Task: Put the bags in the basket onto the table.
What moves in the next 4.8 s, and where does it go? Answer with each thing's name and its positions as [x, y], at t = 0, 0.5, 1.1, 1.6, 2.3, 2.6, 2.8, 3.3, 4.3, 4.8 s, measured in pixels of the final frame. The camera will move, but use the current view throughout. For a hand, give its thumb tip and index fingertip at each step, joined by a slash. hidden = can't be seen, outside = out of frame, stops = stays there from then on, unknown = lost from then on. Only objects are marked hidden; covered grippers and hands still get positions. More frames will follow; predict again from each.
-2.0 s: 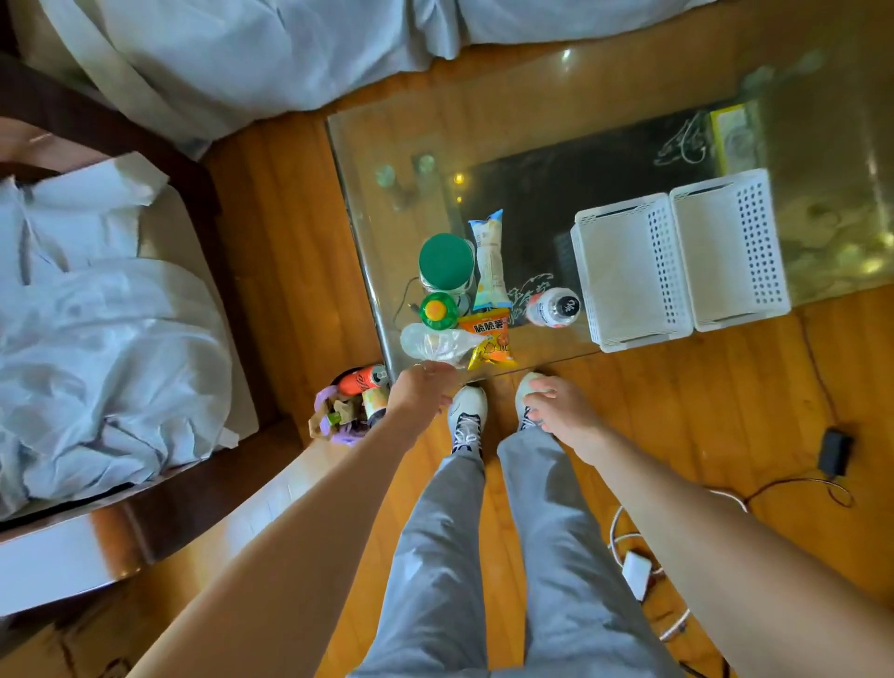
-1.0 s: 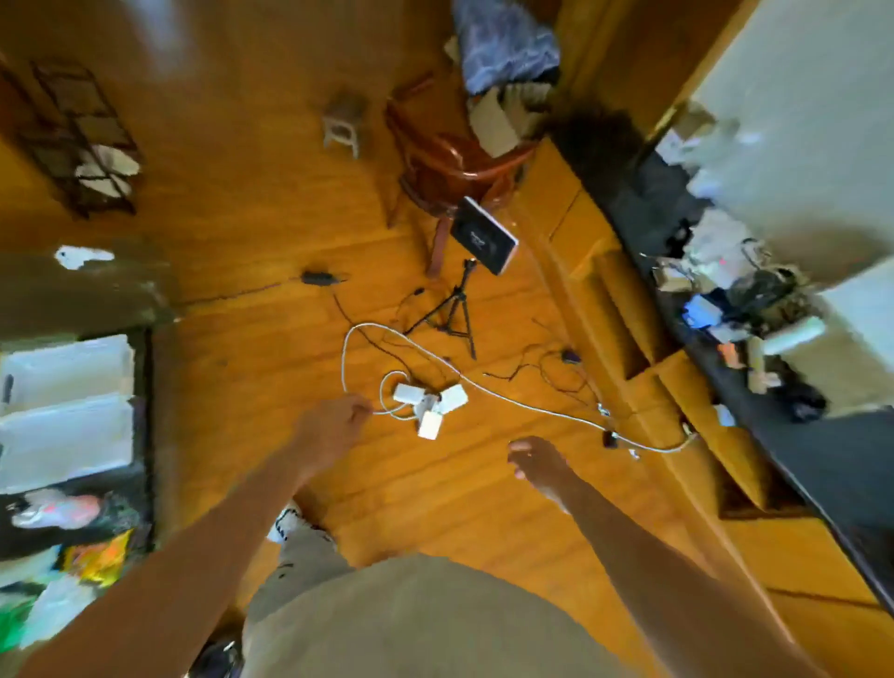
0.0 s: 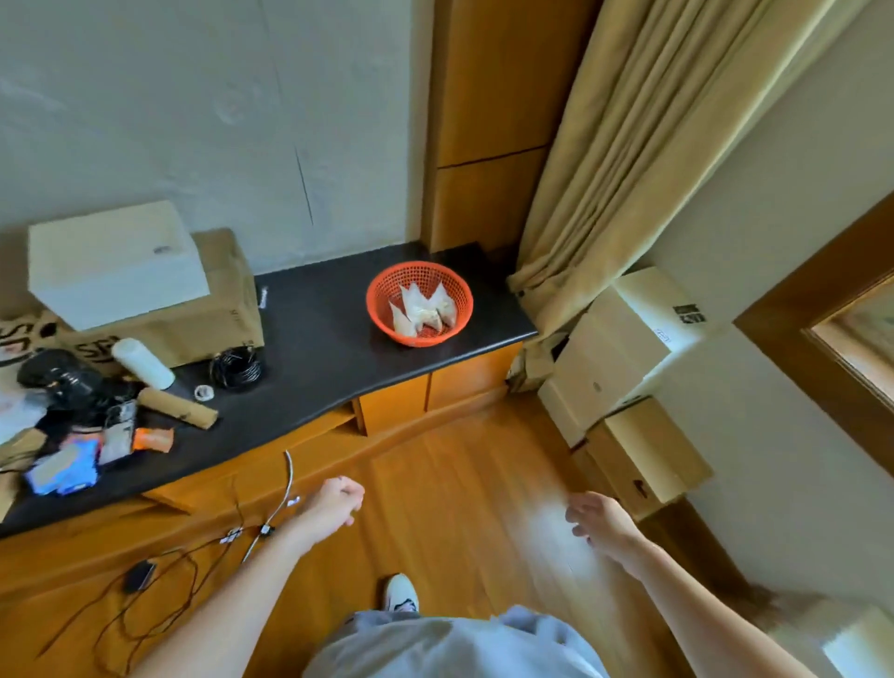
translucent snack bag: [402, 323] [402, 323] [402, 323] [399, 318] [388, 300] [361, 314] [353, 385] outside hidden hidden
translucent snack bag: [443, 305] [443, 305] [443, 305] [443, 298] [444, 285] [409, 296] [383, 324] [387, 610] outside hidden
left hand: [357, 491]/[364, 499] [351, 387]/[357, 390] [381, 298]/[385, 301] [401, 309]/[400, 317] [385, 282]/[386, 285] [359, 305]/[329, 307] [355, 370]/[353, 371] outside unknown
right hand: [581, 523]/[569, 516] [498, 369]/[494, 375] [448, 277]/[446, 282] [435, 301]/[438, 299] [447, 278]/[439, 284] [421, 282]/[408, 271] [392, 307]/[379, 298] [393, 597]/[396, 601] unknown

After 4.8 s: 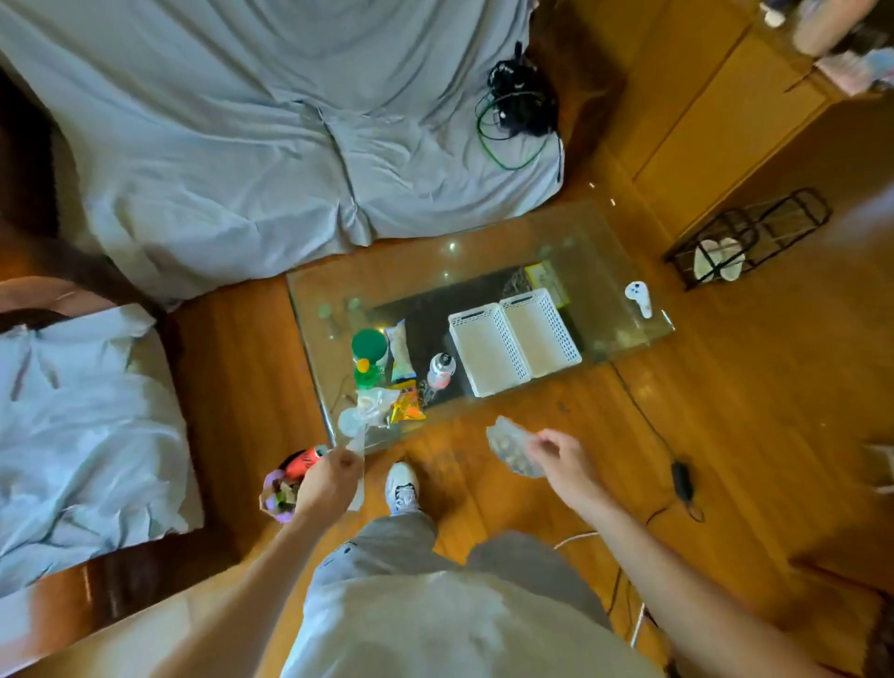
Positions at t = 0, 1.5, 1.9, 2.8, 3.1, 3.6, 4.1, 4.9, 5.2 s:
translucent snack bag: [356, 468] [421, 325] stops
translucent snack bag: [514, 446] [435, 317] stops
left hand: [350, 464]/[357, 475] [415, 303]/[420, 310] [424, 310]/[427, 312] [530, 525]/[528, 520] outside outside unknown
right hand: [526, 442]/[527, 454] [440, 304]/[439, 308] [457, 305]/[455, 308] outside outside outside unknown

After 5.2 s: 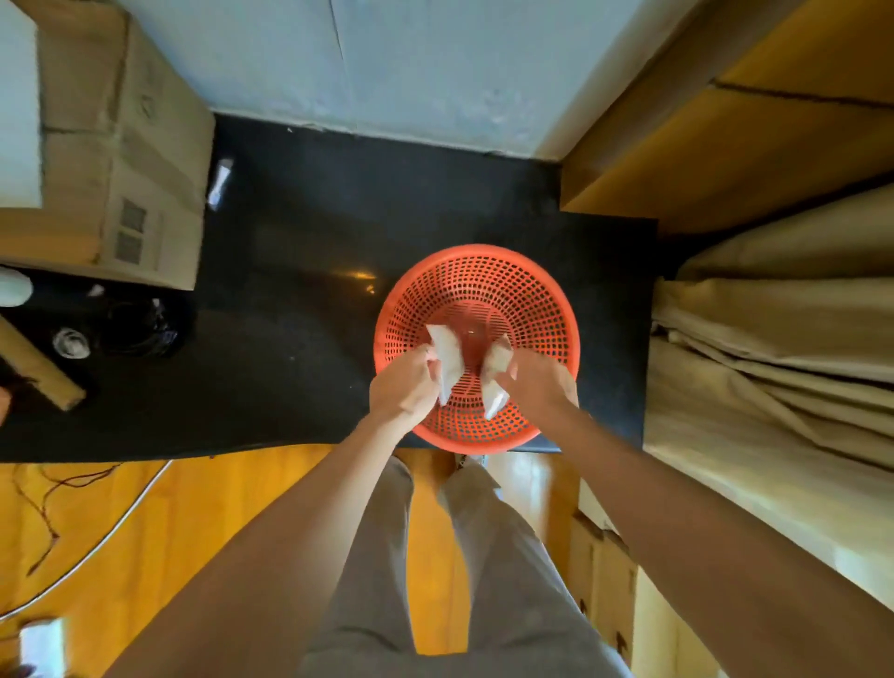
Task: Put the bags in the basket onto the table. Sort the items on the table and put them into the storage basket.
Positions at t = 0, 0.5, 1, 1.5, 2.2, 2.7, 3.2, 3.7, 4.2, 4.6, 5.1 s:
translucent snack bag: [446, 361] [320, 612] outside outside outside outside outside outside outside outside outside
translucent snack bag: [496, 377] [495, 483] outside outside outside outside outside outside outside outside outside
left hand: [430, 362]/[436, 362] outside outside outside outside outside outside outside outside outside outside
right hand: [505, 367]/[509, 363] [524, 512]/[505, 451] outside outside outside outside outside outside outside outside outside

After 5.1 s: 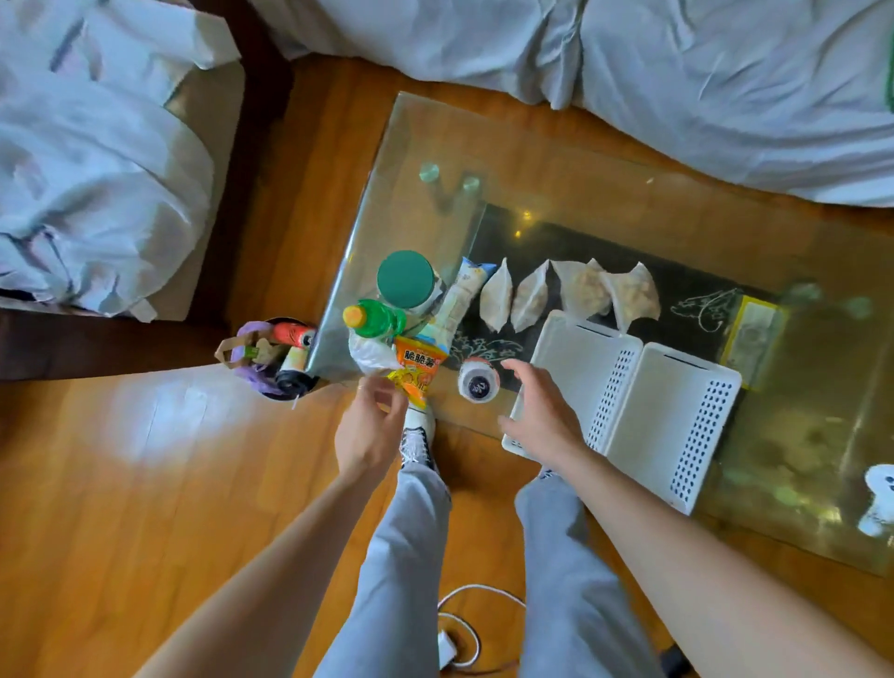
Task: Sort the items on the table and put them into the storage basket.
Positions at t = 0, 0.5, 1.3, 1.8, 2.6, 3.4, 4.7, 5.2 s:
green bottle with yellow cap: [377, 319] [378, 321] [477, 355] [495, 351] [489, 343] stops
white and pink bottle with black cap: [478, 380] [473, 379] [489, 419] [489, 397] stops
orange snack packet: [415, 369] [415, 369] [415, 369] [415, 369] [415, 369] [416, 376] [531, 396] [529, 399]
clear plastic zip bag: [373, 352] [373, 352] [373, 352] [373, 352] [373, 352] [352, 344] [451, 382] [451, 382]
left hand: [400, 392]/[393, 388] [371, 312]/[372, 305] [475, 365]/[472, 351] [485, 346]/[503, 344] [377, 349]/[385, 307] [339, 339]/[337, 345] [466, 357]/[466, 312] [460, 338]/[458, 330]
right hand: [501, 419]/[502, 367] [461, 390]/[470, 368] [476, 447]/[483, 429] [484, 423]/[481, 407] [418, 418]/[415, 406] [406, 398]/[431, 362] [530, 373]/[537, 352] [532, 373]/[531, 356]

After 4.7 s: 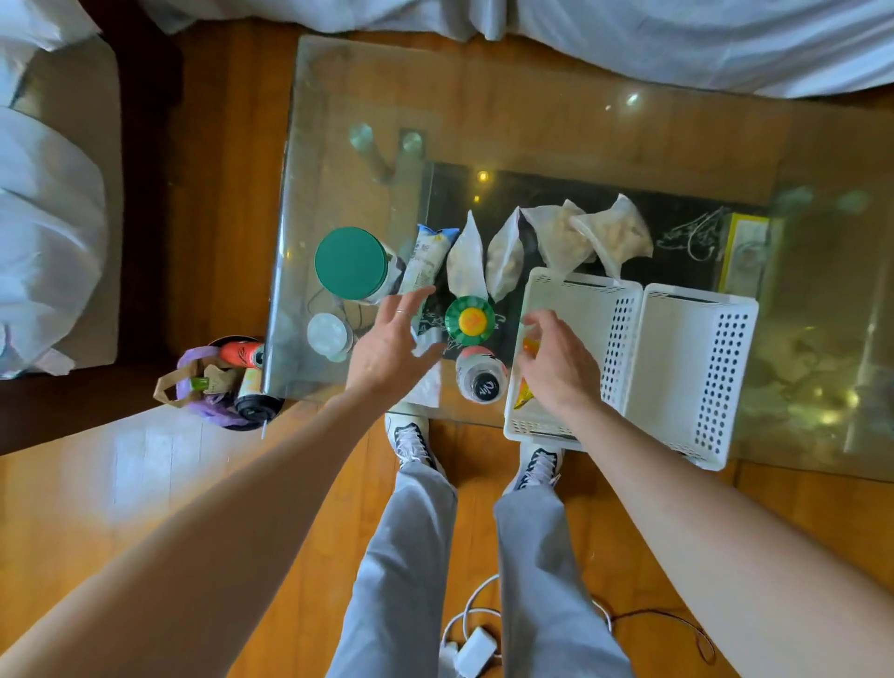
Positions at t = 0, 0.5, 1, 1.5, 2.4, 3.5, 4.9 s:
translucent snack bag: [467, 260] [467, 260] [467, 260] [467, 260] [467, 260] [621, 240] [714, 323]
translucent snack bag: [504, 257] [504, 257] [504, 257] [504, 257] [504, 257] [677, 320] [682, 384]
orange snack packet: [527, 370] [525, 373] [536, 376] [544, 378] stops
long blue and white snack packet: [425, 261] [418, 265] [386, 312] [641, 371] [583, 404] stops
left hand: [442, 342]/[431, 289] [432, 320]/[428, 311] [412, 381]/[411, 365] [577, 434]/[585, 424] [405, 325]/[408, 315] [611, 248]/[618, 268] [699, 302]/[702, 302]
right hand: [522, 346]/[524, 319] [523, 344]/[519, 325] [554, 373]/[553, 371] [624, 375]/[638, 385] [557, 331]/[569, 325] [721, 331]/[721, 366] [727, 391]/[731, 400]

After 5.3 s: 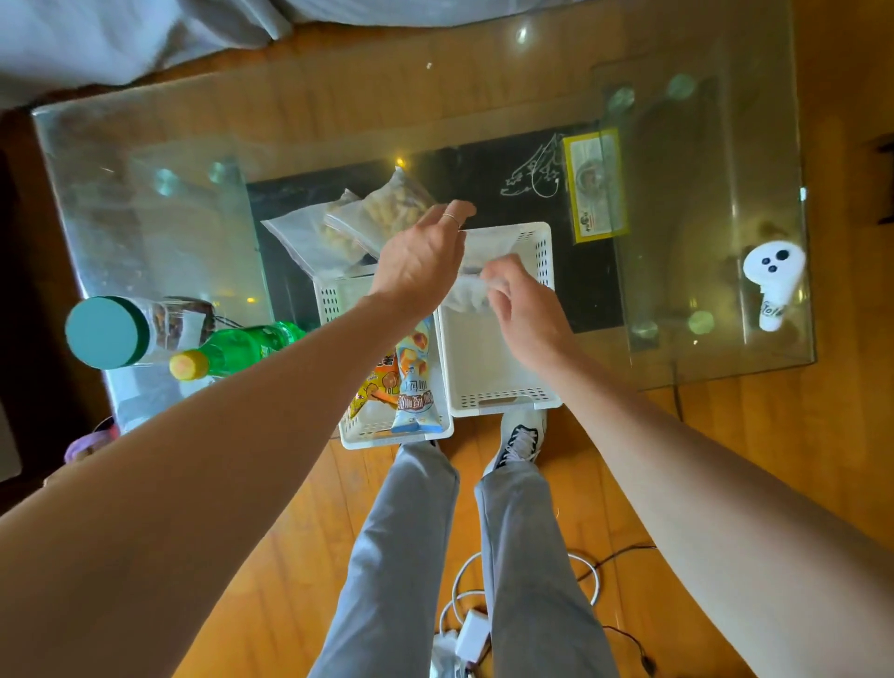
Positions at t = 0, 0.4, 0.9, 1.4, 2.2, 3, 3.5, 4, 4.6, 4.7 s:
translucent snack bag: [469, 291] [483, 310] stops
translucent snack bag: [316, 238] [316, 238] [316, 238] [316, 238] [309, 202] [442, 425] [482, 407] [483, 407] [480, 393] [480, 393]
translucent snack bag: [387, 211] [387, 211] [387, 211] [387, 211] [384, 184] [484, 387] [486, 359] [469, 372] [485, 357] [485, 357]
left hand: [455, 225]/[465, 205] [440, 348]/[422, 356] [443, 348]/[435, 363] [405, 316]/[404, 329] [297, 226]/[295, 202] [433, 435]/[424, 397] [506, 427]/[492, 418] [498, 415]/[481, 409] [458, 391]/[430, 350] [449, 377]/[424, 330]
right hand: [493, 289]/[489, 276] [516, 333]/[555, 281] [547, 378]/[553, 332] [534, 324]/[563, 278] [368, 236]/[367, 198] [496, 373]/[473, 360] [511, 371]/[485, 365] [492, 369]/[469, 371] [483, 378]/[511, 351] [480, 391]/[511, 334]

